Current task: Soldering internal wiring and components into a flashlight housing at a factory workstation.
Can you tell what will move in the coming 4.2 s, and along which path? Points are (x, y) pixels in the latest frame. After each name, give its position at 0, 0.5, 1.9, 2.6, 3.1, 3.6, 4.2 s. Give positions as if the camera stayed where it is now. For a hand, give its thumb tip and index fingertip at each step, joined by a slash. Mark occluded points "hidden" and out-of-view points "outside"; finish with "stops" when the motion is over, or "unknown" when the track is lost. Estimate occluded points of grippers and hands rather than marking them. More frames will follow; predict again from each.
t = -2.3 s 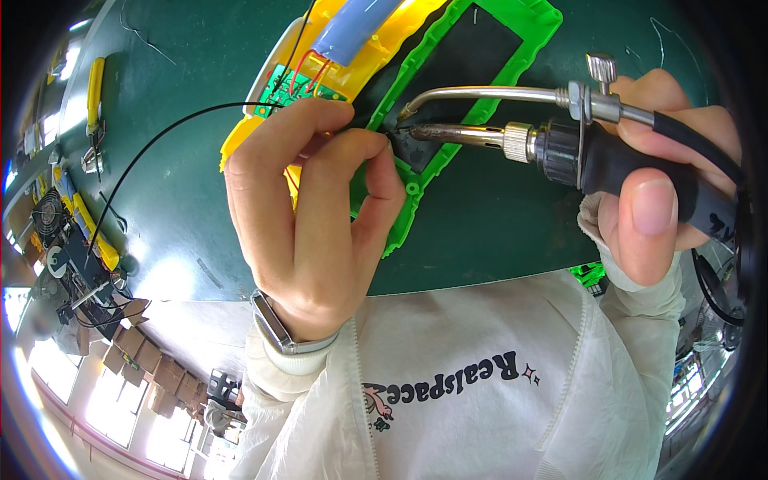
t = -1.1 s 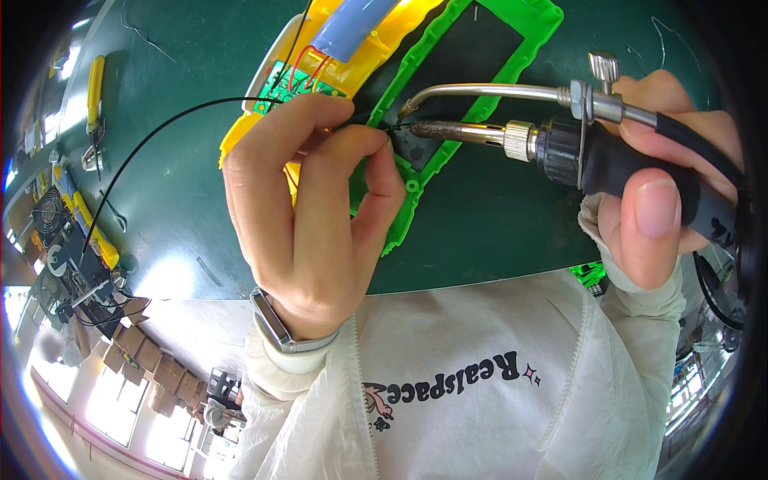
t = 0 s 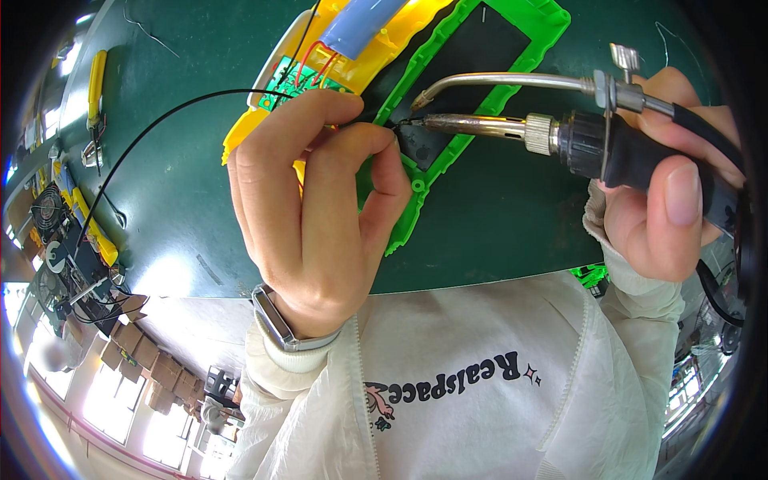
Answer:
soldering iron with solder feed tube: (595, 143) (586, 142) (590, 149) (599, 144) (587, 142) (650, 96) (660, 69)
black wire: (154, 124) (154, 124) (154, 124) (154, 124) (154, 124) (154, 124) (462, 51)
red wire: (330, 126) (329, 126) (328, 129) (331, 127) (329, 125) (350, 147) hidden
left hand: (364, 144)/(370, 131) (362, 143)/(368, 132) (364, 143)/(370, 132) (363, 147)/(371, 132) (363, 143)/(370, 131) (228, 145)/(179, 136) (419, 57)/(436, 42)
right hand: (682, 188)/(660, 110) (674, 187)/(651, 112) (680, 203)/(673, 130) (685, 186)/(664, 110) (679, 189)/(651, 109) unknown

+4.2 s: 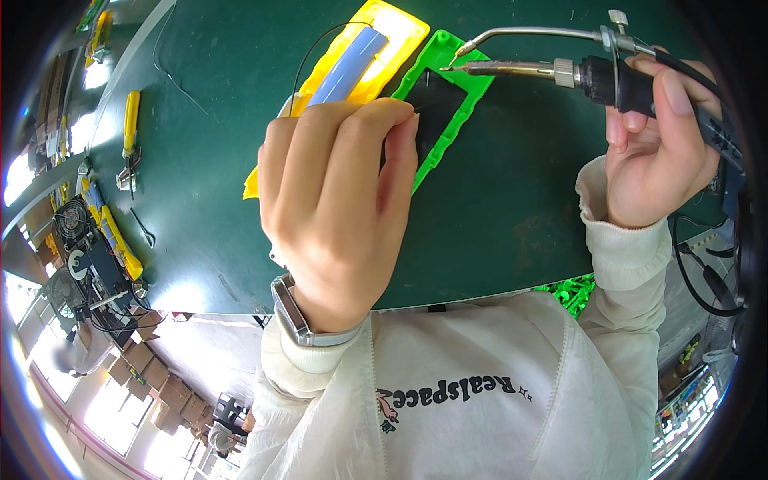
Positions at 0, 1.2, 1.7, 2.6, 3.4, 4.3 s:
soldering iron with solder feed tube: (607, 80) (597, 111) (587, 117) (567, 124) (566, 124) (562, 131)
green flashlight housing half with black panel: (432, 124) (418, 144) (417, 146) (411, 144) stops
black wire: (415, 109) (414, 128) stops
left hand: (382, 119)/(388, 109) (385, 159)/(384, 149) (387, 159)/(383, 152) (384, 151)/(377, 148) stops
right hand: (669, 100)/(658, 65) (640, 111)/(656, 77) (624, 116)/(643, 91) (641, 132)/(611, 89) (643, 132)/(613, 90) (649, 168)/(628, 102)

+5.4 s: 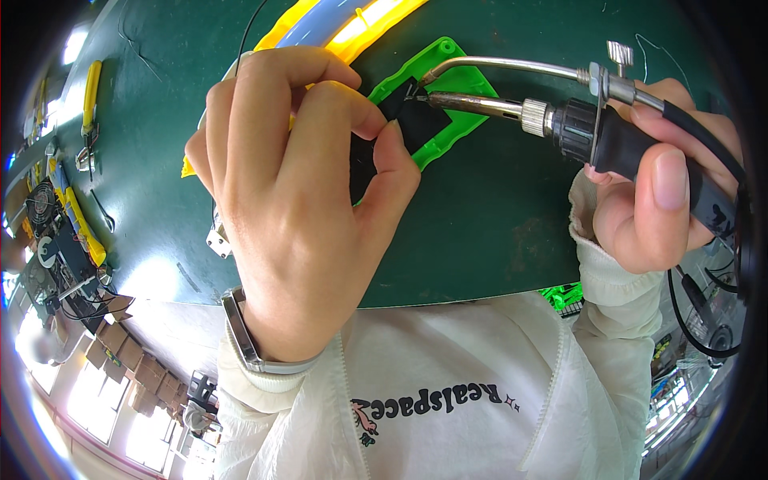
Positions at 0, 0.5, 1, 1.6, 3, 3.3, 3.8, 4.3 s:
soldering iron with solder feed tube: (587, 131) (584, 140) (582, 145) (583, 148) (590, 141) (599, 133) (603, 117) (608, 125)
left hand: (359, 133)/(354, 129) (357, 133)/(352, 129) (362, 130)/(367, 118) (364, 126)/(373, 118) (364, 122)/(368, 118) (366, 123)/(365, 119) (370, 123)/(371, 122) unknown
right hand: (672, 162)/(656, 101) (666, 191)/(655, 119) (657, 198)/(654, 132) (663, 199)/(662, 130) (680, 193)/(659, 115) (650, 153)/(681, 135) (635, 138)/(662, 109) (642, 111)/(683, 108)

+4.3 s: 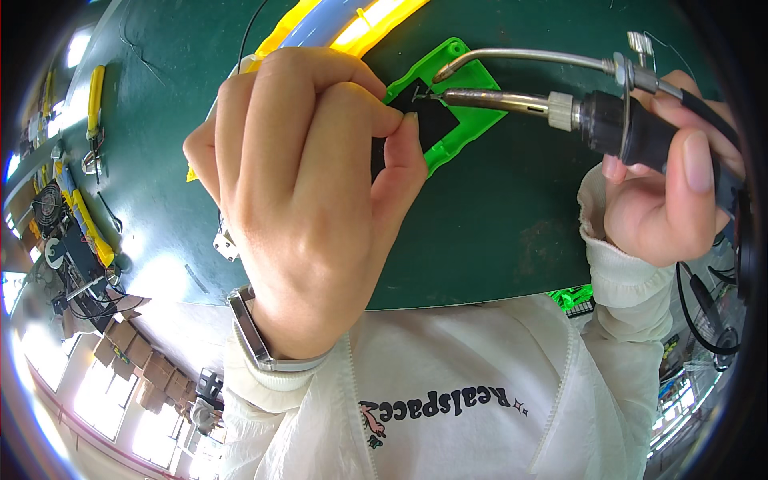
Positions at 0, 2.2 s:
soldering iron with solder feed tube: (613, 124) (584, 149)
right hand: (648, 109)/(689, 107) (667, 209)/(666, 132)

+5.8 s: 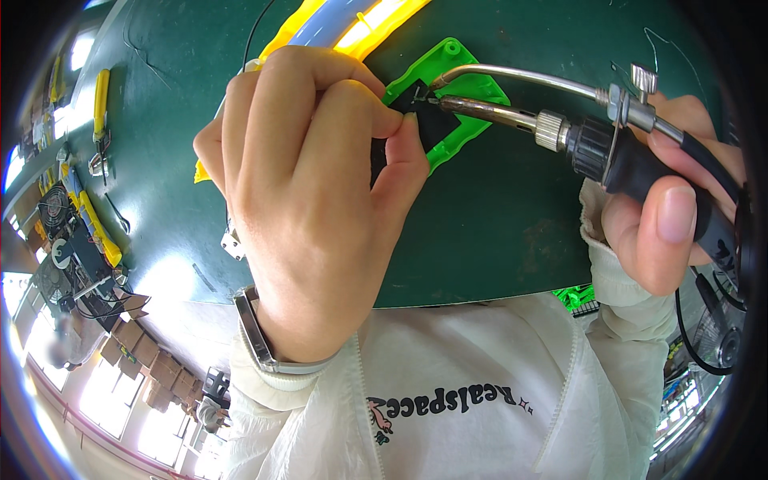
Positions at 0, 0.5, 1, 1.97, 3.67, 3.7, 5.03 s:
soldering iron with solder feed tube: (601, 150) (593, 151) (587, 149) (677, 94) (673, 106) (656, 106) (583, 120)
green flashlight housing half with black panel: (424, 124) (424, 124) (424, 124) (424, 124) (406, 130) stops
yellow flashlight housing half with battery and circuit board: (311, 37) (311, 37) (311, 37) (311, 37) (298, 55) stops
black wire: (410, 106) (408, 106) (405, 106) (402, 109) (393, 98) (395, 97) (404, 96)
right hand: (682, 203)/(676, 130) (677, 208)/(668, 134) (665, 206)/(669, 134) unknown

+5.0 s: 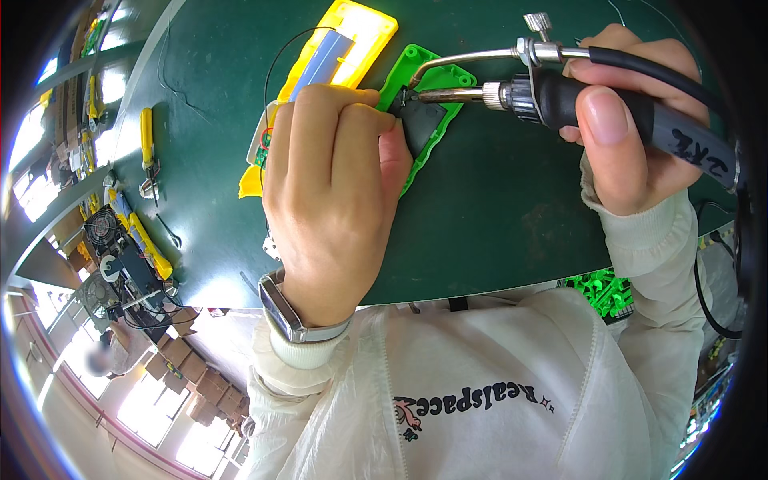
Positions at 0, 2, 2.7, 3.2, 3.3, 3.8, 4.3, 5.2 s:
soldering iron with solder feed tube: (540, 98) (533, 101) (585, 68) (585, 68) (583, 67) (591, 59) (596, 46) (626, 19)
black wire: (400, 112) (398, 113) (400, 112) (400, 112) (398, 113) (398, 114) (397, 112) (363, 128)
left hand: (372, 129)/(376, 123) (372, 132)/(377, 123) (374, 128)/(380, 123) (374, 128)/(379, 119) (374, 128)/(379, 119) (379, 134)/(386, 118) (375, 129)/(379, 123) (251, 117)/(230, 88)
right hand: (591, 111)/(579, 55) (586, 118)/(580, 61) (660, 72)/(640, 46) (657, 71)/(633, 44) (656, 66)/(635, 43) (666, 66)/(647, 39) (668, 52)/(646, 31) unknown

